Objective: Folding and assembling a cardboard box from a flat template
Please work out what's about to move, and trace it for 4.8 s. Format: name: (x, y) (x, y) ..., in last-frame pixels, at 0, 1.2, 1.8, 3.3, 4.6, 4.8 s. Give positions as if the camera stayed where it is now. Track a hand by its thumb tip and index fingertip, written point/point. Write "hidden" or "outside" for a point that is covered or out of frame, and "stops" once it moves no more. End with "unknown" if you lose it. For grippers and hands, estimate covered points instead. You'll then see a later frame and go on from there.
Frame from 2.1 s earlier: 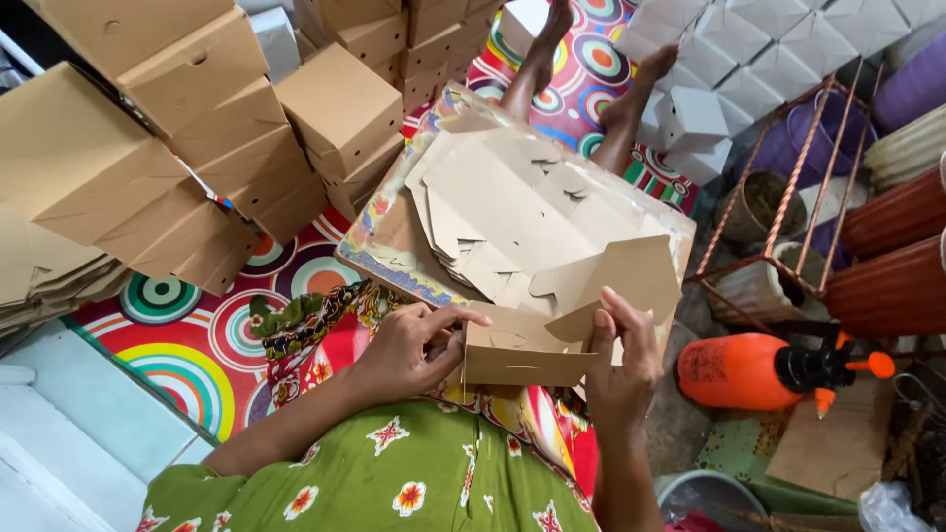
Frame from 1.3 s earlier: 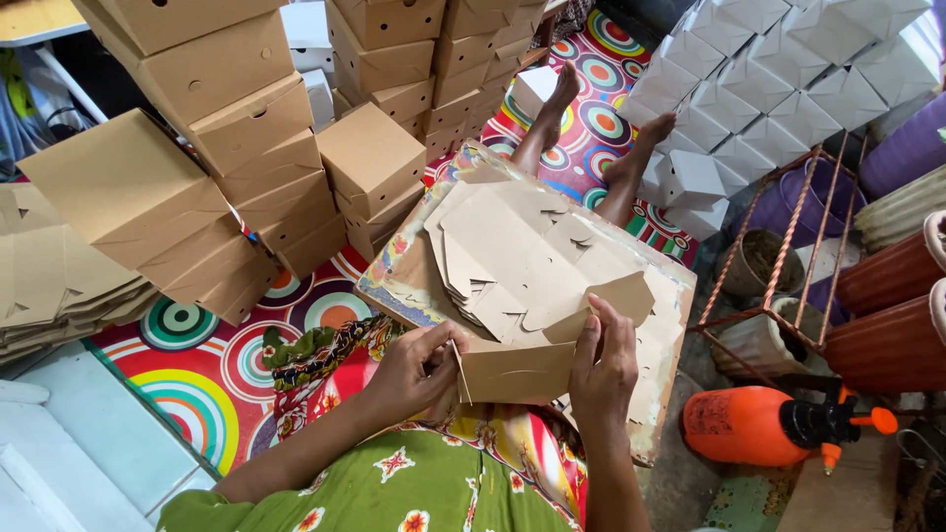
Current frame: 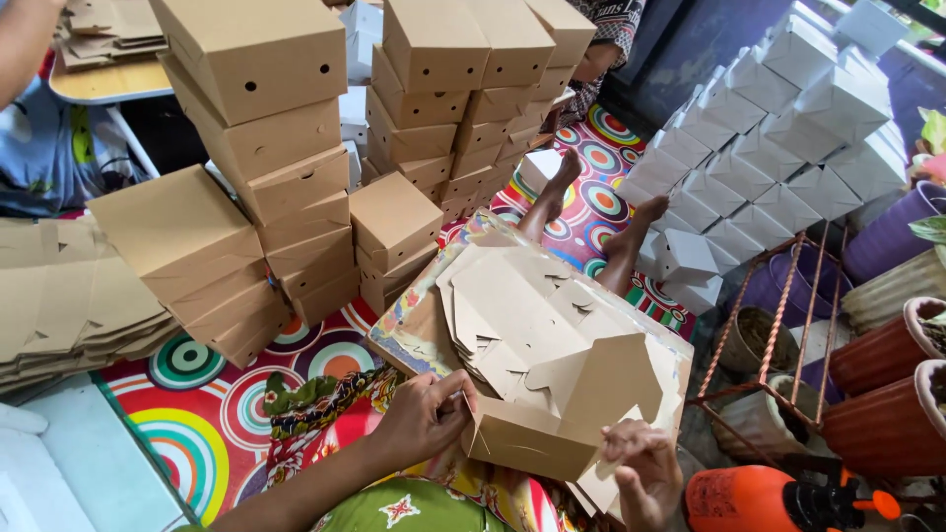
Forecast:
brown cardboard box: (559, 411) (549, 418) (543, 422) (548, 422) (553, 438) (550, 444)
left hand: (469, 408)/(470, 412) (473, 414)/(475, 412) (478, 415)/(486, 409) (483, 415)/(499, 405) (481, 451)/(508, 437) (479, 455)/(506, 441)
right hand: (620, 467)/(623, 455) (554, 446)/(550, 393) (527, 457)/(530, 417) (516, 454)/(528, 458) (514, 498)/(512, 440) outside

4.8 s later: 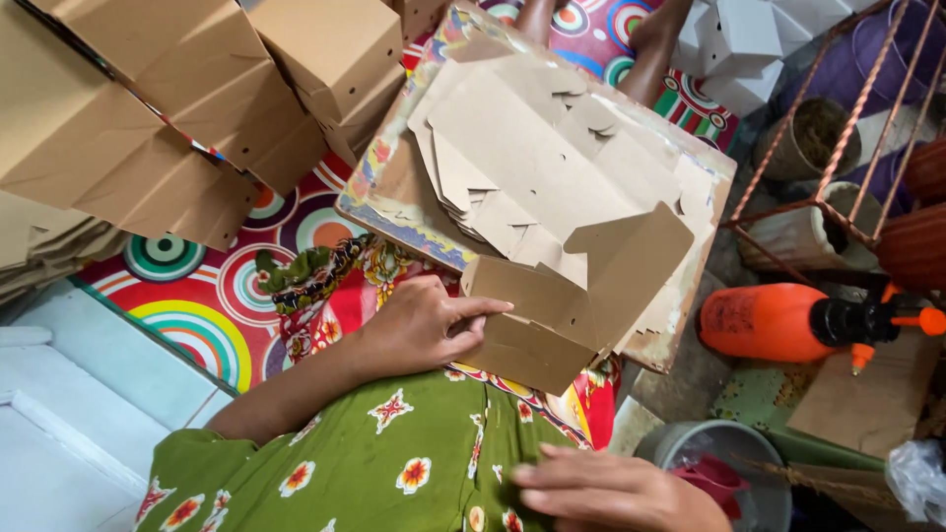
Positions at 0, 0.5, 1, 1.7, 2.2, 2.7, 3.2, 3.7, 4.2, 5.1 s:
brown cardboard box: (559, 307) (556, 313) (531, 307) (540, 328) (533, 342) (539, 333) (569, 313) (598, 251) (597, 255) (601, 264)
left hand: (480, 326)/(509, 308) (486, 331)/(516, 311) (487, 334)/(511, 319) (485, 354)/(496, 353) (484, 358)/(489, 364) (484, 360)/(488, 366) (490, 345)/(513, 327) (500, 360)/(525, 357) (491, 356)/(514, 358) (484, 350)/(508, 349)
right hand: outside/(527, 495) (569, 358)/(613, 268) (532, 370)/(524, 295) (585, 331)/(556, 243) (563, 326)/(542, 244) (581, 298)/(557, 255) (611, 304)/(616, 245) (620, 231)/(642, 173) (554, 249)/(567, 236) (616, 201)/(624, 208)

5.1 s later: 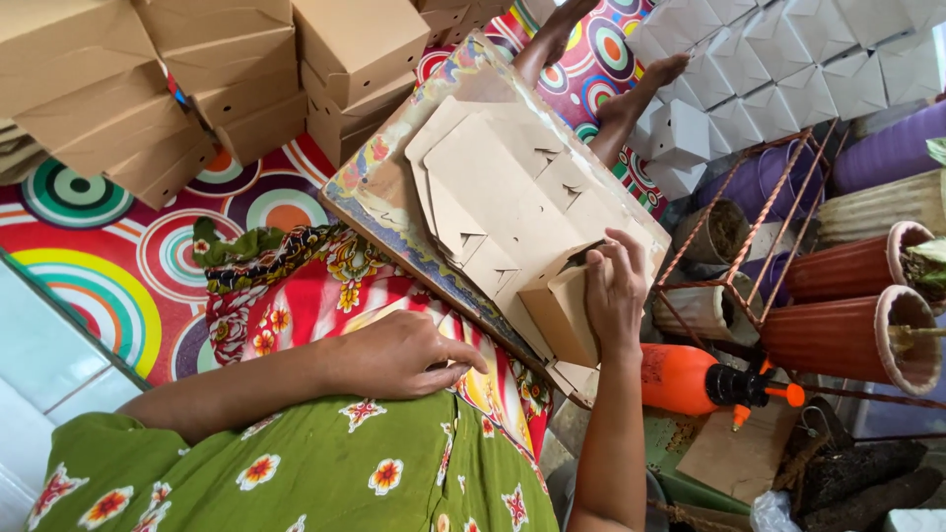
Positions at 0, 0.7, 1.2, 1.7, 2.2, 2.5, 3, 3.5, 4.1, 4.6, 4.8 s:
brown cardboard box: (573, 303) (571, 306) (569, 311) (579, 309) (538, 361) (617, 293) outside (369, 1) stops
left hand: (462, 364)/(482, 368) (459, 366)/(481, 372) (460, 370)/(482, 373) (449, 364)/(474, 366) (453, 366)/(473, 368) (452, 367)/(470, 369) (412, 355)/(430, 356) (408, 343)/(424, 348) (457, 372)/(474, 376) (471, 368)/(482, 380) (473, 370)/(484, 379)
right hand: (593, 250)/(595, 257) (563, 266)/(567, 269) (563, 259)/(564, 238) (616, 326)/(626, 299) (574, 390)/(598, 383) (647, 340)/(657, 293) (482, 6)/(480, 18) (425, 86)/(444, 37) (524, 351)/(528, 306) (545, 340)/(535, 293) (528, 351)/(523, 290)

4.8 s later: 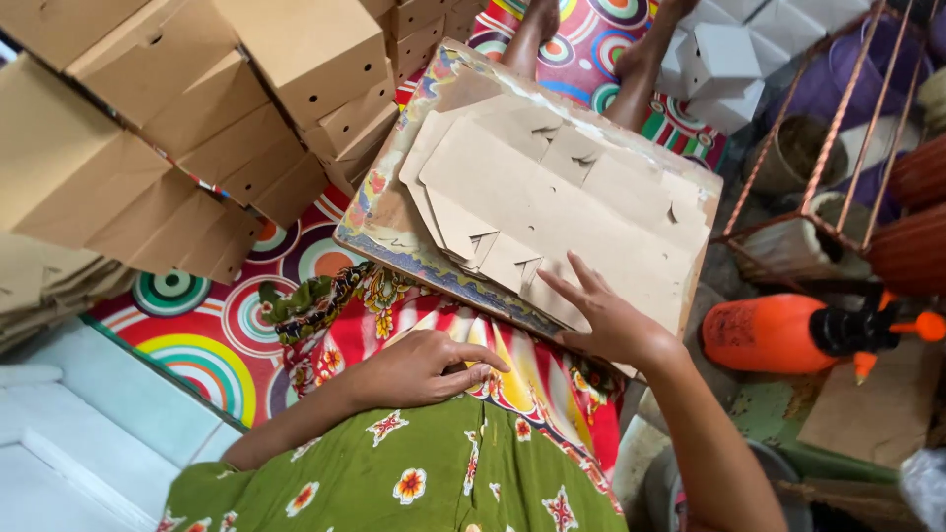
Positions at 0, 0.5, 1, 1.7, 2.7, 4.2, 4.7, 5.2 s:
die-cut cardboard box template: (553, 214) (553, 214) (553, 214) (559, 224) (542, 217) (526, 233) stops
left hand: (485, 369)/(503, 376) (492, 370)/(510, 375) (496, 377)/(516, 381) (497, 377)/(517, 382) (486, 361)/(504, 366) (452, 300)/(468, 284) (460, 289)/(468, 281) (459, 288)/(470, 269)
right hand: (562, 338)/(543, 275) (546, 319)/(539, 283) (555, 327)/(536, 282) (546, 318)/(531, 282) (612, 289)/(593, 278) (603, 314)/(601, 311) (602, 313)/(599, 313) (619, 313)/(617, 311)

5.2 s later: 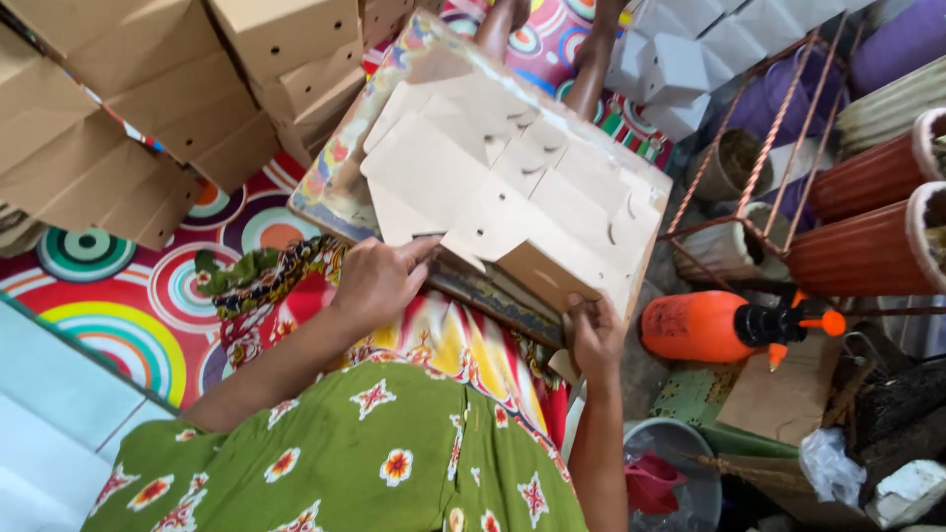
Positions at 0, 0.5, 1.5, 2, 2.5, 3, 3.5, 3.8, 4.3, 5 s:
left hand: (425, 263)/(437, 245) (430, 258)/(444, 234) (455, 258)/(471, 246) (453, 262)/(479, 240) (457, 263)/(481, 247) (476, 266)/(495, 254) (474, 267)/(492, 251) (478, 266)/(496, 254) (481, 272)/(504, 262) (479, 273)/(494, 259)
right hand: (577, 297)/(575, 296) (558, 300)/(553, 301) (542, 303)/(542, 297) (542, 305)/(536, 300) (549, 298)/(541, 292) (533, 297)/(525, 290) (518, 286)/(515, 267) (512, 283)/(506, 268) (516, 281)/(508, 265) (548, 362)/(536, 340)

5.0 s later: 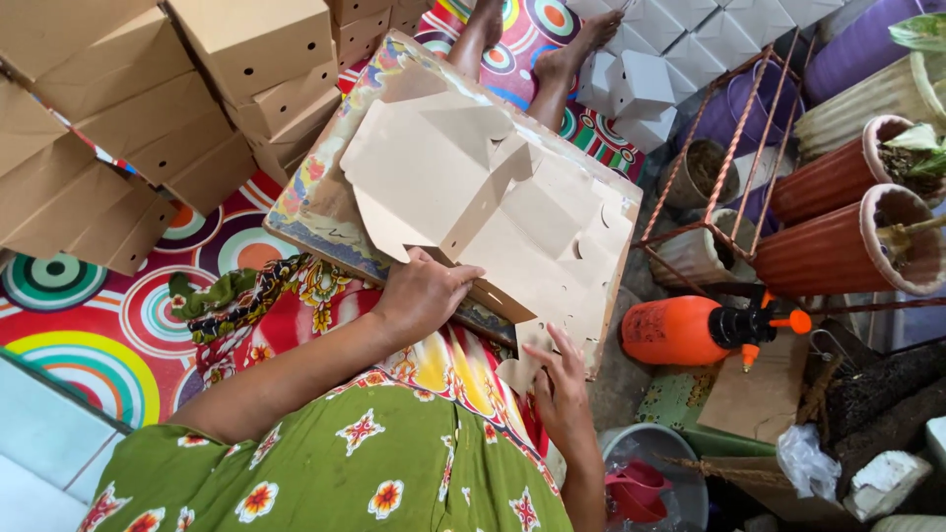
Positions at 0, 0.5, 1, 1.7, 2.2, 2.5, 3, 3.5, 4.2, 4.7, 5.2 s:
die-cut cardboard box template: (476, 222) (484, 214) (479, 210) (478, 207) (479, 205) (477, 202) (474, 194) (461, 200) (465, 199) stops
right hand: (537, 372)/(524, 351) (526, 333)/(527, 331) (510, 306)/(516, 305) (522, 302)/(537, 306) (518, 307)/(533, 307) (516, 298)/(522, 297) (499, 288)/(505, 278) (576, 161)/(579, 156) (519, 302)/(506, 273) (513, 290)/(515, 270) (512, 293)/(517, 275)

